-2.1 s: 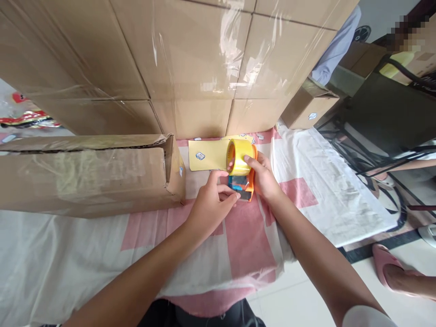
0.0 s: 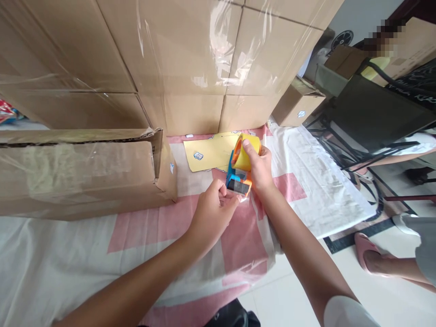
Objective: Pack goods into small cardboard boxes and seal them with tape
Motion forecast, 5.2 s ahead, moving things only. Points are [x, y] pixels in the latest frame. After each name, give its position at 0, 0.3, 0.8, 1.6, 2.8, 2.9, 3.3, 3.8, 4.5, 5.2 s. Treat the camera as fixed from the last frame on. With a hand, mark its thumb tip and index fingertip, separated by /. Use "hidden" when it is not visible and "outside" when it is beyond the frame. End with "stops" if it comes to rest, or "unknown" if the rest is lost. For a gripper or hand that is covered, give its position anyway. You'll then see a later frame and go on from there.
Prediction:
orange and blue tape dispenser with yellow roll: [243, 165] [247, 163] [248, 162] [240, 166] [244, 168] [250, 165] [261, 160] [255, 159] [261, 158] [263, 154]
strip of clear tape: hidden [243, 196] [239, 200] [232, 190] [234, 187] [233, 203] [237, 198] [235, 189] [226, 179] [234, 180]
left hand: [240, 196]/[223, 198] [239, 200]/[223, 202] [241, 196]/[236, 197] [239, 191]/[241, 194] [237, 192]/[239, 201] [237, 197]/[240, 205] [241, 196]/[242, 201] [239, 193]/[239, 187] [229, 185]/[231, 174] [239, 185]/[238, 176]
right hand: [245, 138]/[242, 148] [251, 135]/[246, 145] [253, 136]/[245, 145] [240, 150]/[235, 154] [250, 146]/[244, 152] [253, 145]/[243, 152] [273, 141]/[257, 144] [262, 152]/[259, 151] [258, 155]/[264, 171] [238, 178]/[243, 192]

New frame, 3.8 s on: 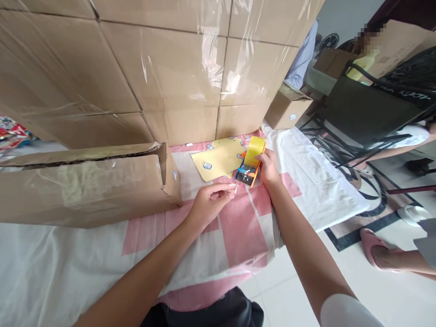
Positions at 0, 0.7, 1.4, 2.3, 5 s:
strip of clear tape: [233, 190] [224, 182] [231, 182] [109, 144] [121, 160]
left hand: [237, 194]/[237, 189] [227, 187]/[228, 177] [235, 186]/[235, 178] [224, 201]/[224, 204] [224, 192]/[228, 192]
right hand: [256, 155]/[253, 154] [251, 158]/[258, 172] [233, 180]/[239, 192] [106, 135]/[123, 153] [147, 170]/[157, 163]

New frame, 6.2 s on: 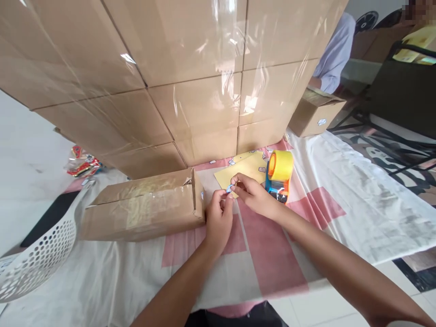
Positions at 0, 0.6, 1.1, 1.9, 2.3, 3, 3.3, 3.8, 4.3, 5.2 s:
small cardboard box: [144, 207] [144, 207] [144, 207] [144, 207] [144, 207] [144, 207] [144, 207] [144, 207] [160, 191] [314, 112]
small blue and white sticker: [230, 189] [220, 195] [202, 194] stops
left hand: [230, 195]/[229, 194] [217, 225]/[224, 218] [159, 208]/[168, 186] [159, 208]/[169, 187] [159, 210]/[168, 190] [157, 208]/[166, 190] [156, 207]/[166, 190] [152, 221]/[161, 202] [145, 247]/[141, 237] [168, 221]/[173, 220]
right hand: [232, 185]/[232, 188] [223, 190]/[223, 195] [209, 202]/[202, 193] [205, 222]/[198, 194] [208, 220]/[198, 199] [207, 222]/[198, 193] [206, 221]/[198, 191] [199, 238]/[204, 179] [208, 230]/[226, 160] [300, 122]/[335, 114]

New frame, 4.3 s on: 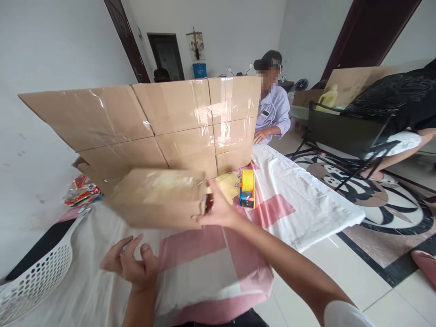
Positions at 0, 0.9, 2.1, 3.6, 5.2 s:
small cardboard box: [160, 199] [265, 144] stops
small blue and white sticker: hidden [128, 241] [121, 249] [216, 191] [216, 191]
left hand: [145, 245]/[142, 238] [162, 229]/[166, 228] [120, 248]/[124, 247] [195, 185]/[200, 186] [185, 198]/[187, 198]
right hand: [193, 221]/[205, 176] [258, 151]/[279, 144] [278, 240]/[267, 221] [283, 241]/[274, 227] [252, 170]/[250, 172]

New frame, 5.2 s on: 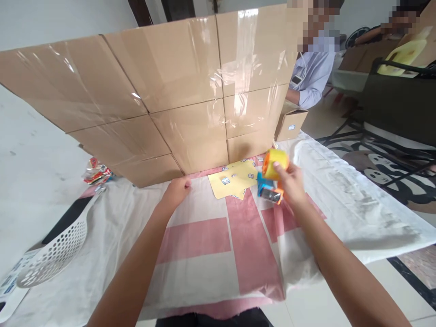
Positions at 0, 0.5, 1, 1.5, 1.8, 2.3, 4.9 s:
orange and blue tape dispenser with yellow roll: [272, 176] [288, 173] [286, 174] [280, 176] [276, 178] [271, 182] hidden
left hand: [190, 187]/[193, 187] [235, 166]/[239, 163] [265, 155]/[264, 155] [244, 176]/[242, 174] [246, 173]/[244, 173] [239, 169]/[238, 175] [134, 188]/[134, 186]
right hand: [273, 163]/[270, 164] [290, 160]/[286, 164] [284, 163]/[283, 168] [278, 164]/[278, 171] [272, 167]/[274, 174] [266, 170]/[269, 176] unknown

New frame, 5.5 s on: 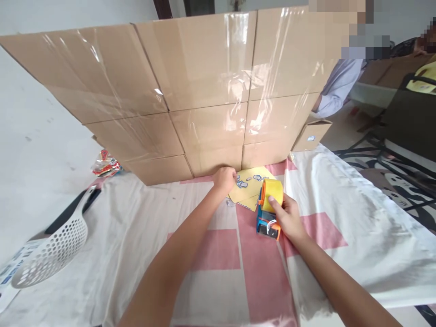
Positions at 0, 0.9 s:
left hand: [236, 179]/[237, 179] [215, 170]/[216, 173]
right hand: [268, 196]/[265, 198] [270, 203]/[267, 206]

